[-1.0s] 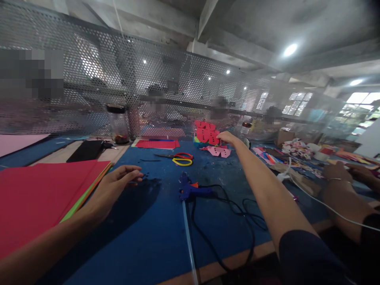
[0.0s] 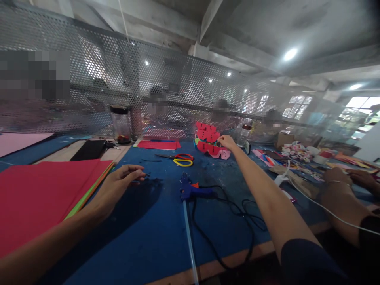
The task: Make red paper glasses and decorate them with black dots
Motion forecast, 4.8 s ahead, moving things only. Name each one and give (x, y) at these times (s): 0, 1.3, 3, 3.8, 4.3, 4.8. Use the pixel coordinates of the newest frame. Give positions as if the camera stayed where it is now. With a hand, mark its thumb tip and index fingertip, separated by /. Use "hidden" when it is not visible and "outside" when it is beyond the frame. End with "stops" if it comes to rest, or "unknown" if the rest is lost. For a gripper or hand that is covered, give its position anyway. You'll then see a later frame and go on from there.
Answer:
red paper glasses with black dots: (208, 148) (205, 159) (211, 141) (211, 138) (209, 139) hidden
right hand: (216, 141)/(217, 139) (213, 163)/(213, 162) (214, 140)/(215, 139) stops

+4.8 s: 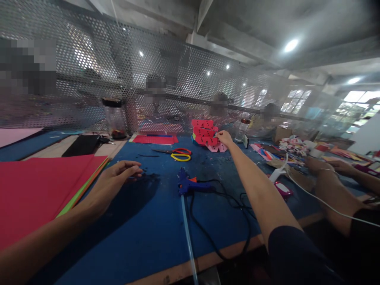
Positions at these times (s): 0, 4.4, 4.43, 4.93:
blue hot glue gun: (189, 184) (209, 160) (208, 161) (223, 164)
red paper sheet: (38, 193) (59, 152) (65, 154) (126, 183)
left hand: (142, 165)/(142, 165) outside/(24, 148) outside/(24, 148) (77, 163)/(90, 159)

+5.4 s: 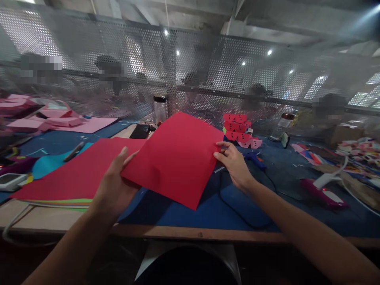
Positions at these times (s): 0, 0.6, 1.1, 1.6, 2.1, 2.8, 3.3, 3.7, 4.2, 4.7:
red paper sheet: (175, 158) (172, 186) (168, 185) (179, 178) (183, 175) (184, 175) (186, 174) (189, 173) stops
left hand: (134, 149)/(150, 147) (143, 177)/(150, 174) (131, 176)/(145, 178) (138, 187)/(144, 180) (148, 185)/(151, 181) (162, 200)/(173, 190) (183, 210)/(197, 190) (190, 206)/(201, 185) (194, 204)/(202, 186) (195, 202)/(202, 186)
right hand: (216, 153)/(218, 144) (203, 170)/(202, 161) (180, 243)/(175, 207) (199, 221)/(190, 209) (203, 217)/(193, 211) (207, 213)/(206, 220) (210, 219)/(213, 220) (214, 223)/(215, 221) (216, 225)/(218, 221) (218, 219)/(219, 219)

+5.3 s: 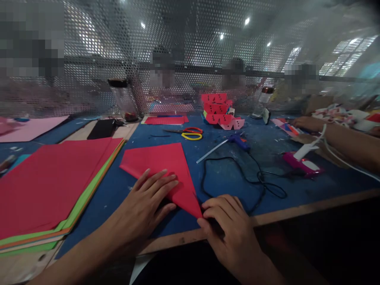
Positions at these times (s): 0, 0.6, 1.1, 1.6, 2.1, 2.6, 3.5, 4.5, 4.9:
right hand: (204, 219)/(206, 222) (206, 217)/(208, 224) (206, 219)/(208, 225) (217, 221)/(212, 213) (213, 222)/(209, 221) (209, 224)/(207, 225) stops

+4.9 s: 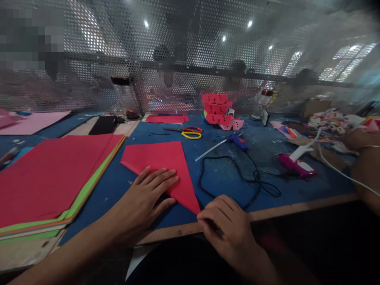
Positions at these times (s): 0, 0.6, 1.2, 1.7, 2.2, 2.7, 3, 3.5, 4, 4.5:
left hand: (174, 201)/(183, 178) (174, 201)/(183, 178) (175, 201)/(183, 180) (176, 200)/(183, 179) (176, 197)/(183, 180) (179, 194)/(183, 179) stops
right hand: (205, 219)/(201, 220) (206, 218)/(201, 220) (217, 212)/(208, 206) (210, 216)/(193, 207) (209, 218)/(193, 209) (211, 214)/(194, 204) (205, 212)/(186, 200) (201, 214)/(183, 205) (186, 219)/(179, 205) (196, 217)/(188, 203)

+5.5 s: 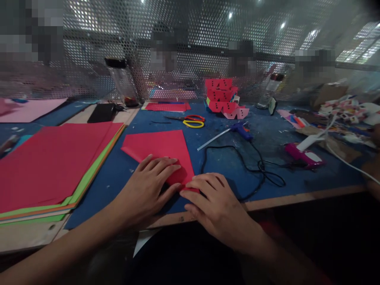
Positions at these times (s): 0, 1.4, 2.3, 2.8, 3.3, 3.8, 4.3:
left hand: (181, 185)/(184, 168) (181, 186)/(183, 166) (182, 187)/(183, 167) (184, 188)/(184, 167) (183, 188)/(184, 166) (178, 186)/(180, 165) (173, 182)/(173, 155)
right hand: (189, 208)/(180, 194) (186, 211)/(182, 196) (211, 225)/(200, 205) (200, 221)/(192, 200) stops

